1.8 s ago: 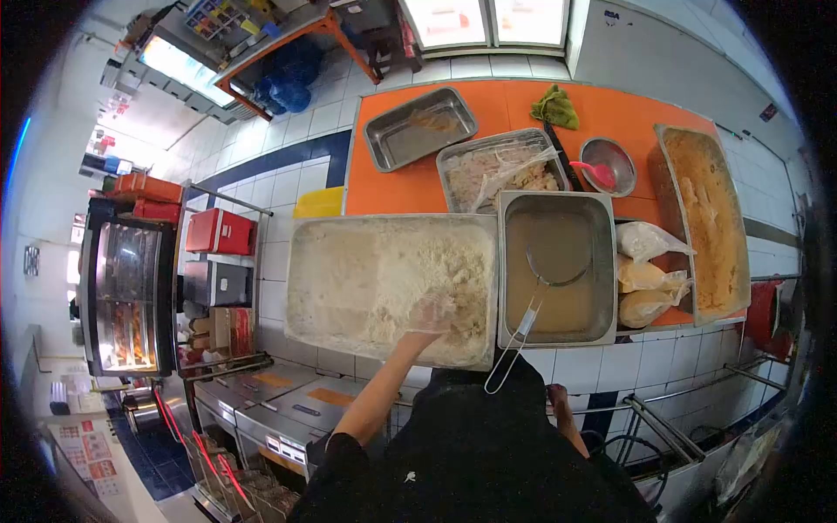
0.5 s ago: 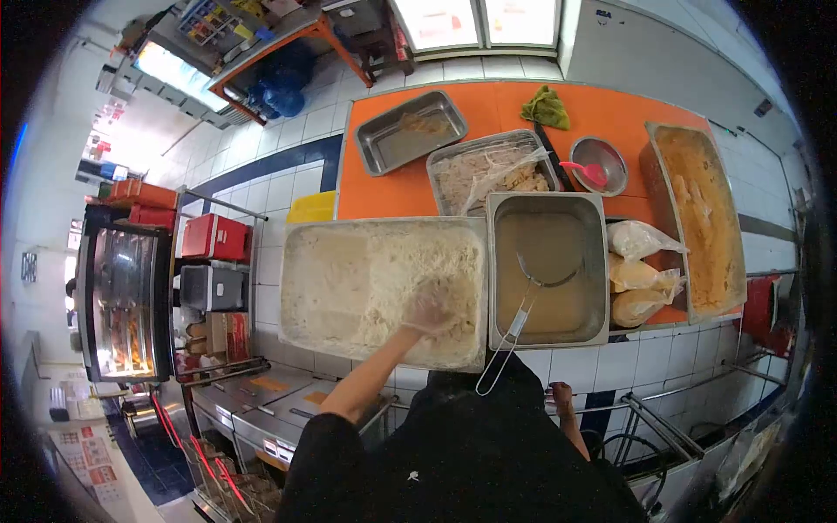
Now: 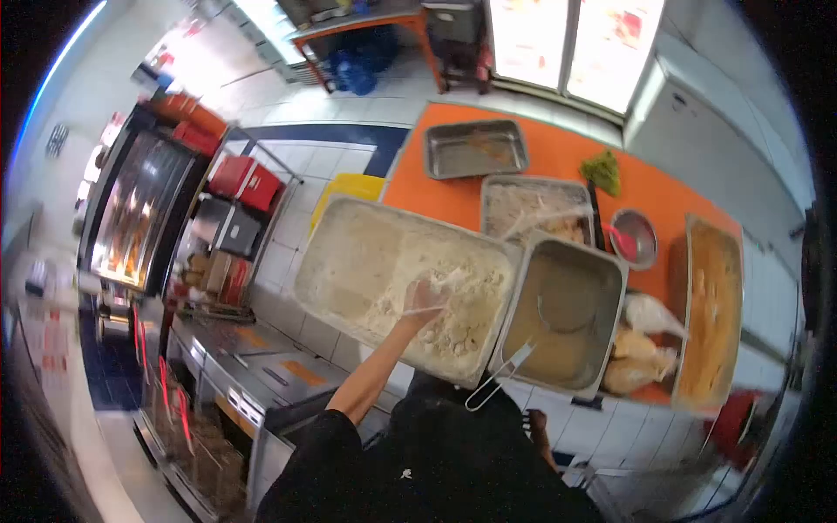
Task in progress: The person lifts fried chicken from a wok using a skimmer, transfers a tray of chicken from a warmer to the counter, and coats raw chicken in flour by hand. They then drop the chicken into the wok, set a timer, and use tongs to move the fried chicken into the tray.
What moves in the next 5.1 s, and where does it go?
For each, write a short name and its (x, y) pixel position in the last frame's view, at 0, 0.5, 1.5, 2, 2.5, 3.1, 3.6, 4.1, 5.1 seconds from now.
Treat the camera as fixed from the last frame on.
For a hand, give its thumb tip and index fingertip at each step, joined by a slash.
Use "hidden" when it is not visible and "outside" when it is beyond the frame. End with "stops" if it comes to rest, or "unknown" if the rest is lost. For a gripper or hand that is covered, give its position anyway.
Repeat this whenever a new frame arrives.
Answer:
flour-coated chicken piece: (445, 281) (327, 300) outside hidden hidden hidden hidden hidden hidden
left hand: (445, 290)/(434, 286) (335, 318)/(332, 302) outside (251, 440)/(243, 423) (423, 324)/(422, 307) (479, 335)/(469, 320) (458, 334)/(452, 318) (450, 340)/(450, 319) (442, 282)/(435, 277)
right hand: (530, 407)/(525, 408) (507, 353)/(506, 358) (498, 394)/(500, 399) (534, 404)/(532, 405) (539, 431)/(535, 433) (545, 405)/(540, 408) (549, 407)/(542, 409) (544, 403)/(541, 406) (555, 405)/(551, 407)

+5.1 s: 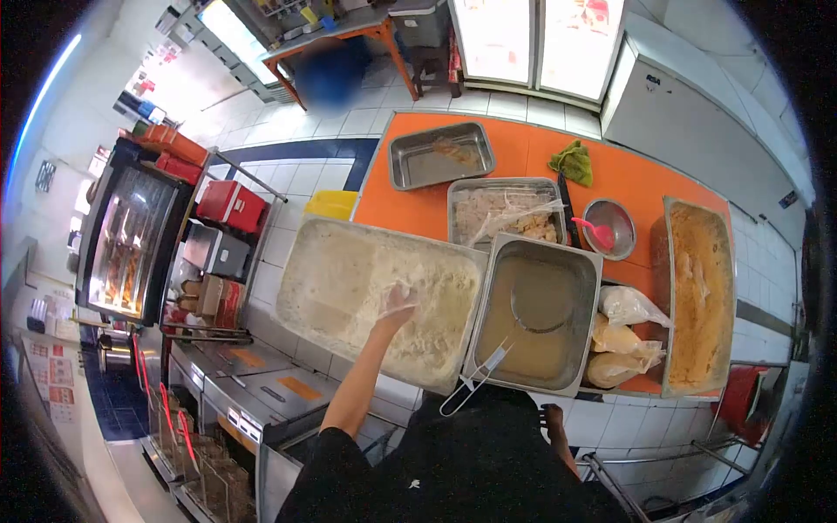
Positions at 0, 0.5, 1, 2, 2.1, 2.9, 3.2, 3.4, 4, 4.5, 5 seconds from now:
flour-coated chicken piece: hidden hidden hidden (427, 275) (432, 274) (420, 266) hidden hidden hidden (354, 306) outside
left hand: (413, 292)/(406, 287) (420, 306)/(417, 291) (416, 325)/(412, 309) (425, 296)/(423, 280) (433, 299)/(433, 284) (431, 275)/(427, 270) (443, 315)/(439, 305) (457, 326)/(454, 317) (442, 337)/(434, 330) (363, 319)/(346, 302) outside
right hand: (544, 403)/(541, 405) (547, 395)/(541, 396) (540, 406)/(535, 406) (544, 393)/(536, 399) (543, 396)/(537, 399) (549, 399)/(544, 401) (545, 396)/(539, 399) (549, 390)/(541, 396) (548, 396)/(542, 398) (522, 350)/(521, 353) (420, 382)/(425, 383)

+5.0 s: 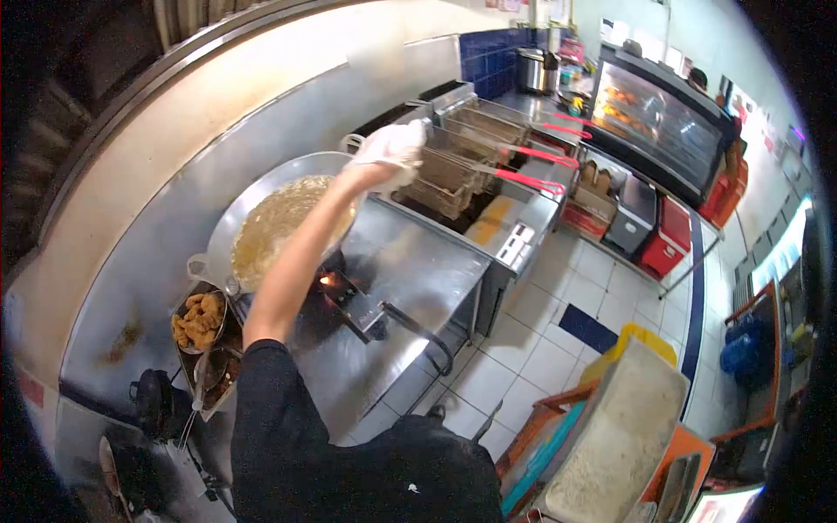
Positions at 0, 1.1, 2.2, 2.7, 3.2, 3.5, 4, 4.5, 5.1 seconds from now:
flour-coated chicken piece: hidden hidden hidden hidden hidden (572, 480) (615, 461) (609, 311) (292, 233)
left hand: (420, 144)/(410, 150) (643, 295)/(668, 285) (558, 493)/(567, 485) (553, 499)/(558, 499) (559, 480)/(564, 478) (562, 482)/(570, 481) (617, 455)/(621, 460) (617, 320)/(618, 314) (301, 224)/(291, 229)
right hand: (529, 461)/(523, 462) (534, 471)/(535, 461) outside outside outside outside outside (602, 486)/(593, 491) (609, 468)/(602, 473)

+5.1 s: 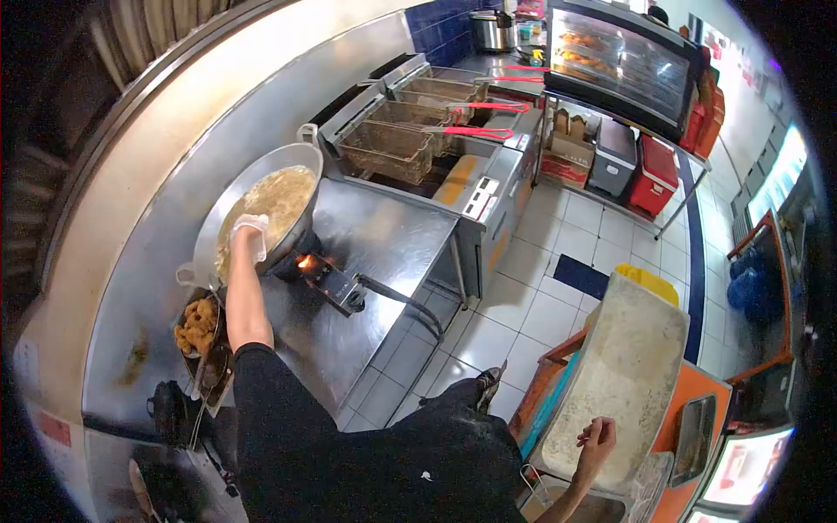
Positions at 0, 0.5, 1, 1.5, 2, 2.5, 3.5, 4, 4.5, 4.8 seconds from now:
left hand: (265, 214)/(258, 221) (617, 231)/(623, 219) (580, 443)/(585, 438) (574, 447)/(581, 442) (606, 450)/(609, 446) (498, 379)/(505, 368) (415, 298)/(416, 290) (481, 220)/(475, 206) (482, 223)/(477, 206) (478, 227)/(475, 208)
right hand: (600, 418)/(594, 424) (604, 479)/(597, 481) outside (594, 496)/(593, 498) (619, 436)/(627, 436) (596, 415)/(610, 402) (482, 259)/(488, 262) (485, 212)/(506, 211) stops

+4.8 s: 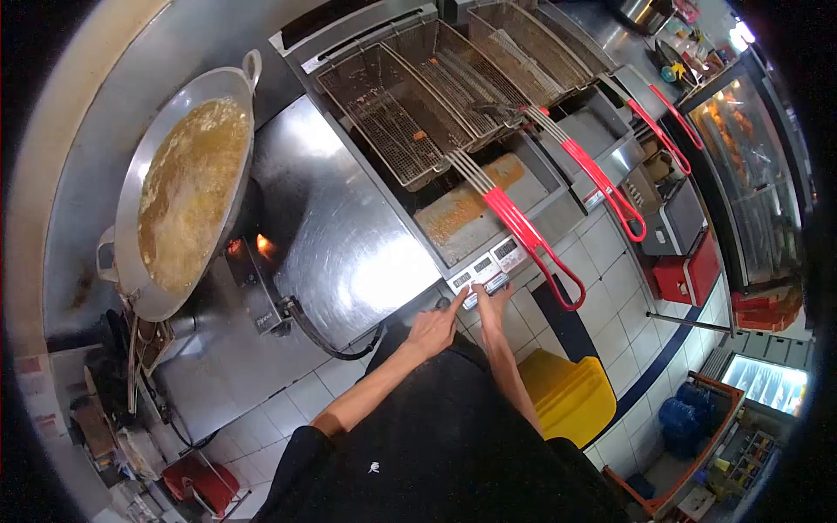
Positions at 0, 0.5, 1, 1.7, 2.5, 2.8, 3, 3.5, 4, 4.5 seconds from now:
black gas burner knob: (281, 328) (281, 328) (281, 328) (281, 328) (281, 328) (281, 328) (281, 328) (279, 349) (294, 337) (290, 337)
left hand: (448, 322)/(461, 290) (348, 375)/(349, 360) (331, 426)/(335, 425) (359, 406)/(361, 400) (319, 420)/(321, 416) (316, 416)/(320, 415) (307, 412)/(312, 409) (326, 424)/(331, 424) (261, 419)/(264, 415) (302, 428)/(309, 427)
right hand: (475, 285)/(508, 280) (472, 283)/(504, 276) (473, 284)/(500, 276) (469, 290)/(507, 287) (390, 373)/(400, 371) (292, 350)/(297, 353) (279, 332)/(280, 340) (281, 329)/(276, 341) (291, 323)/(287, 329) (290, 327)/(286, 332)

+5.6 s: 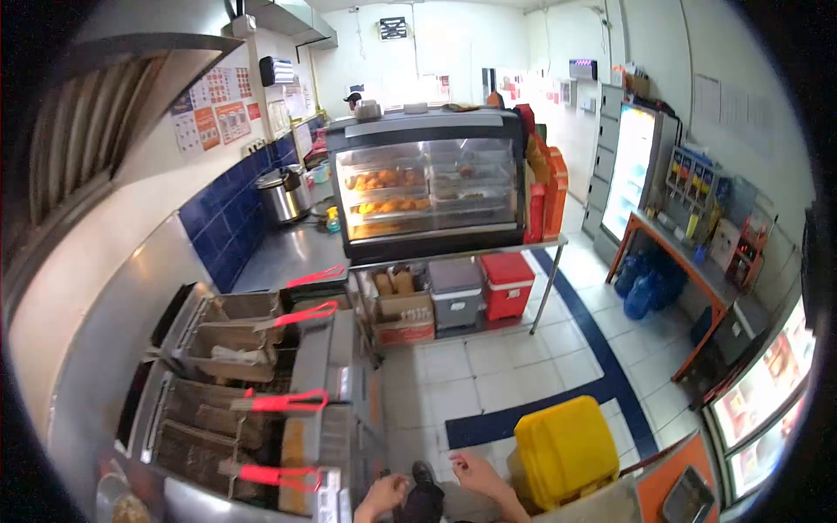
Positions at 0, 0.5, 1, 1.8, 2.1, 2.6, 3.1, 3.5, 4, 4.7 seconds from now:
sliding glass warmer door: (383, 191) (383, 191) (401, 176) (437, 147) stops
left hand: (406, 483)/(405, 481) (435, 225)/(436, 225) unknown
right hand: (456, 468)/(454, 458) (516, 407)/(518, 412) unknown

